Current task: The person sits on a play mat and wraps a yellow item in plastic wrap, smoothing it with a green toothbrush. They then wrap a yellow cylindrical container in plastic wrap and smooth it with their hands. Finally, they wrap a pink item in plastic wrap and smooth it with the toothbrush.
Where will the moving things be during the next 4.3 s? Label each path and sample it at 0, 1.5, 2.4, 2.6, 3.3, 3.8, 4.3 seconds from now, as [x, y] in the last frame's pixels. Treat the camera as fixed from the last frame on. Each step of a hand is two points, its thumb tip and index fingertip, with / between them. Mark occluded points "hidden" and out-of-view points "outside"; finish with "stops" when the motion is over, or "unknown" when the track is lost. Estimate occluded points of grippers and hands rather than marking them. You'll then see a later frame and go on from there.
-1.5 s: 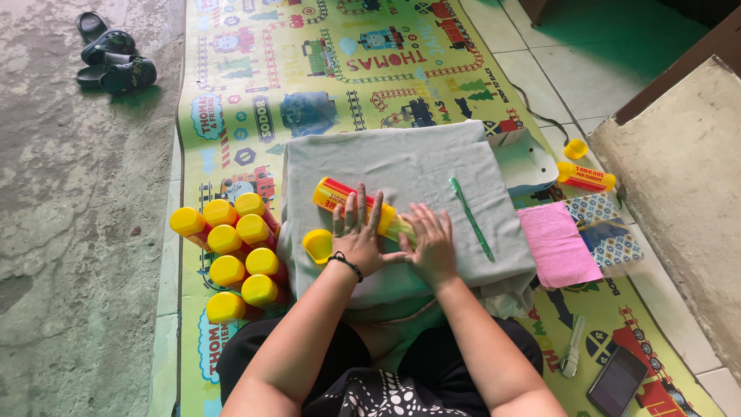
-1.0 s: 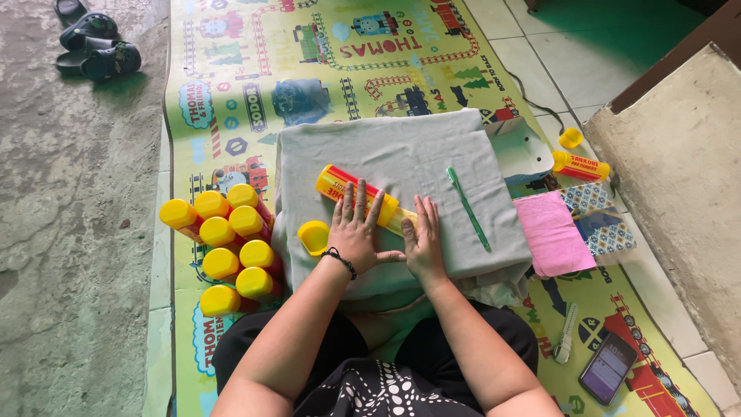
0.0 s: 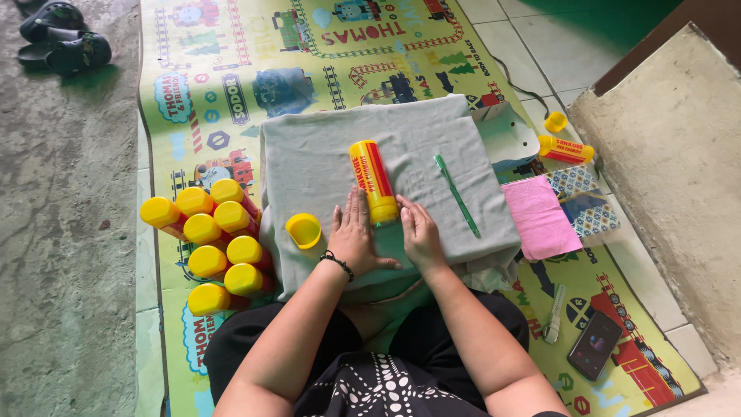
yellow plastic lid: [303, 231] [303, 231] [303, 231] [303, 231] [333, 233] [358, 233] [353, 233]
rolled yellow cloth: hidden [384, 204] [385, 168] stops
left hand: [401, 270]/[362, 192] [391, 242]/[358, 169] [377, 232]/[354, 177] [349, 244]/[327, 193] [346, 247]/[339, 213] [350, 227]/[349, 205] [344, 233]/[345, 213]
right hand: [405, 211]/[396, 193] [388, 207]/[394, 180] [372, 217]/[397, 181] [377, 233]/[407, 200] [358, 258]/[370, 221] [365, 252]/[372, 221] [363, 254]/[374, 221]

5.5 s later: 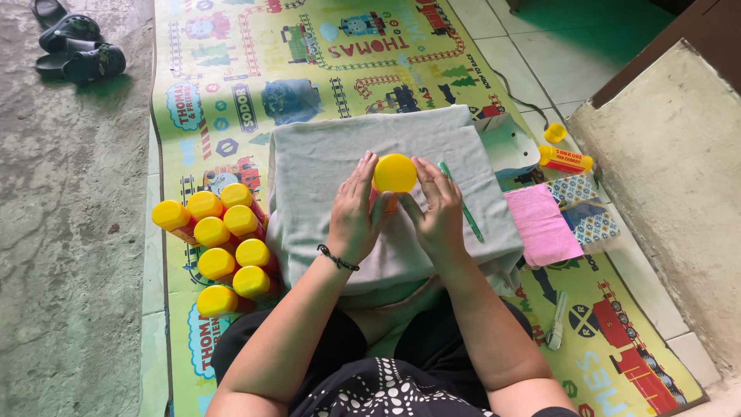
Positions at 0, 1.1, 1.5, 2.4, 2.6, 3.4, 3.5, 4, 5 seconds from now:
yellow cylindrical container with red label: [390, 200] [390, 192] [390, 192] [391, 191] [391, 192] [389, 193] [389, 193] [389, 195] [146, 242]
yellow plastic lid: [395, 174] [395, 162] [394, 162] [395, 162] [394, 162] [391, 163] [390, 165] [392, 166] [121, 219]
left hand: [393, 195]/[375, 158] [395, 180]/[374, 151] [398, 178]/[378, 153] [385, 180]/[387, 149] [384, 180]/[387, 151] [384, 183]/[386, 155] [384, 185]/[386, 157] [383, 187]/[384, 156] [121, 246]/[96, 215]
right hand: [397, 195]/[414, 158] [396, 183]/[409, 152] [397, 183]/[409, 154] [400, 186]/[403, 152] [401, 184]/[401, 153] [414, 188]/[399, 155] [414, 191]/[398, 156] [399, 192]/[403, 156] [155, 237]/[134, 207]

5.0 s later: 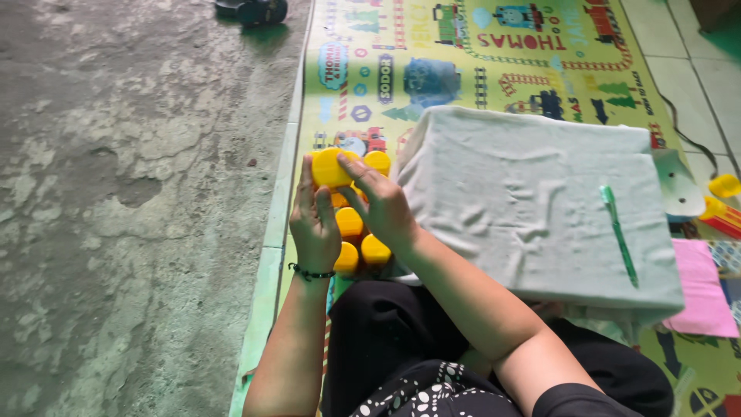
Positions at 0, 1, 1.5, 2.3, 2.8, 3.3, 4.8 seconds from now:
yellow cylindrical container with red label: [337, 193] [326, 204] [328, 209] stops
yellow plastic lid: [331, 167] [319, 193] [318, 199] stops
pink cloth: [702, 288] [702, 288] [702, 288] [702, 288] [706, 278] [664, 284] [657, 287]
left hand: [324, 192]/[307, 157] [316, 198]/[302, 182] [419, 203]/[408, 174] [496, 250]/[478, 201] [672, 324]/[702, 274] [687, 330]/[716, 279] outside/[712, 270]
right hand: [339, 189]/[337, 158] [328, 209]/[330, 189] [415, 201]/[429, 171] [527, 257]/[550, 217] [699, 287]/[730, 272] [628, 288]/[657, 265] [614, 296]/[635, 278]

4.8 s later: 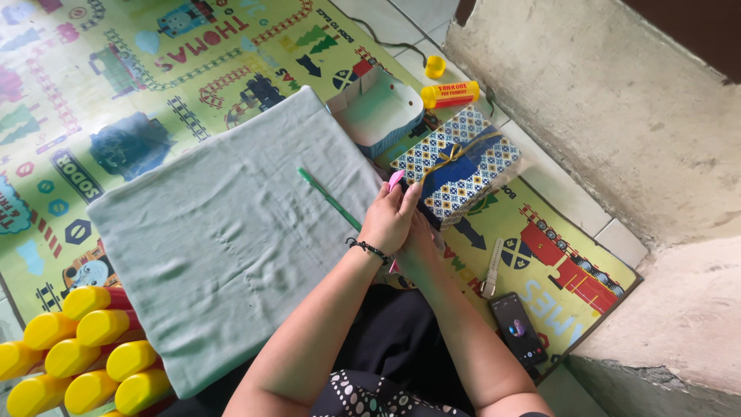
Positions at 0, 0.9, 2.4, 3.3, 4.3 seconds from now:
pink cloth: [405, 208] [420, 220] [244, 251] [254, 248] [254, 248]
green toothbrush: [333, 202] [333, 202] [333, 202] [334, 193] [274, 223]
left hand: [422, 185]/[406, 184] [414, 223]/[405, 184] [242, 261]/[228, 229] [244, 265]/[206, 239] [236, 263]/[207, 239]
right hand: [388, 236]/[394, 208] [438, 214]/[438, 209] [253, 254]/[238, 228] [349, 204]/[344, 190] [296, 239]/[274, 219]

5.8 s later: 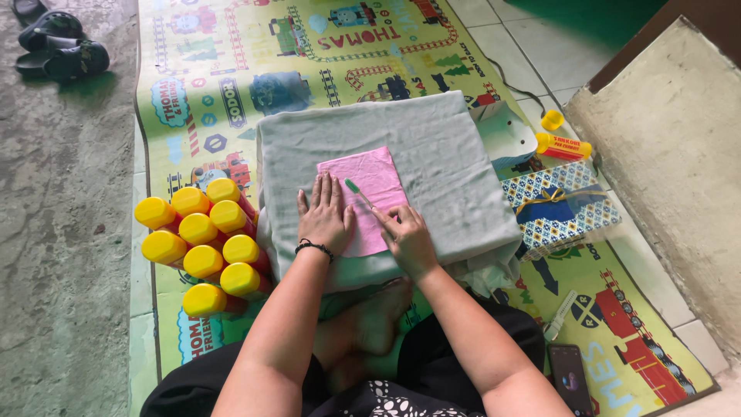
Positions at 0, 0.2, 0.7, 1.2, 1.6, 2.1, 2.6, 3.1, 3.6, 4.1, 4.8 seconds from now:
green toothbrush: [374, 208] [372, 206] [376, 196] [407, 186] [451, 175] [476, 181] [482, 190] stops
left hand: [352, 208]/[336, 178] [353, 208]/[336, 178] [354, 210]/[336, 179] [354, 210]/[337, 179] [354, 209]/[337, 178] [338, 204]/[325, 174] [328, 203]/[320, 179] [328, 200]/[326, 184] [329, 199]/[324, 184] [330, 200]/[324, 185] [346, 202]/[323, 185]
right hand: [382, 226]/[370, 208] [383, 225]/[372, 208] [385, 215]/[375, 198] [415, 204]/[407, 186] [454, 198]/[449, 178] [463, 193]/[468, 172] [341, 228]/[348, 194] [342, 237]/[347, 195] [348, 225]/[348, 195] [344, 248]/[340, 200] [345, 249]/[346, 202]

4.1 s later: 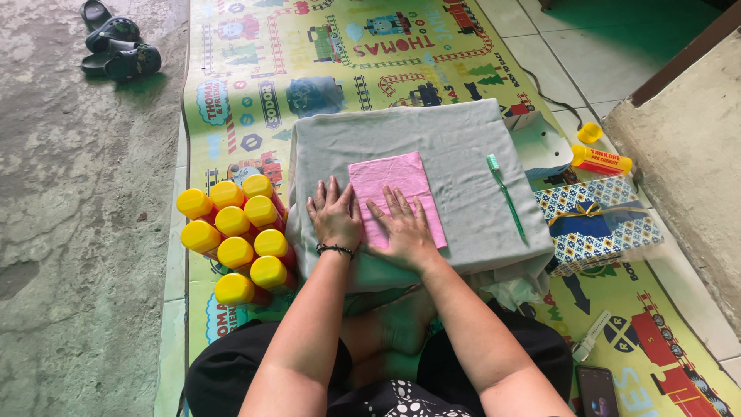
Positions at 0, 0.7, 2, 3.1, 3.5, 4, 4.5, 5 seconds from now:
pink cloth: [395, 203] [396, 204] [395, 202] [420, 199] stops
green toothbrush: [507, 198] [507, 198] [507, 198] [507, 198] [507, 198] [507, 198] [515, 189] [527, 164]
left hand: [357, 200]/[352, 185] [372, 203]/[351, 185] [387, 214]/[367, 184] [397, 219]/[371, 180] [399, 220]/[372, 182] [402, 224]/[373, 181] [401, 225]/[372, 180] [395, 215]/[367, 179]
right hand: [367, 248]/[367, 201] [369, 248]/[373, 203] [432, 208]/[421, 185] [469, 192]/[471, 175] [432, 184]/[452, 152] [421, 200]/[442, 161] [495, 199]/[494, 182] [523, 193]/[525, 173]

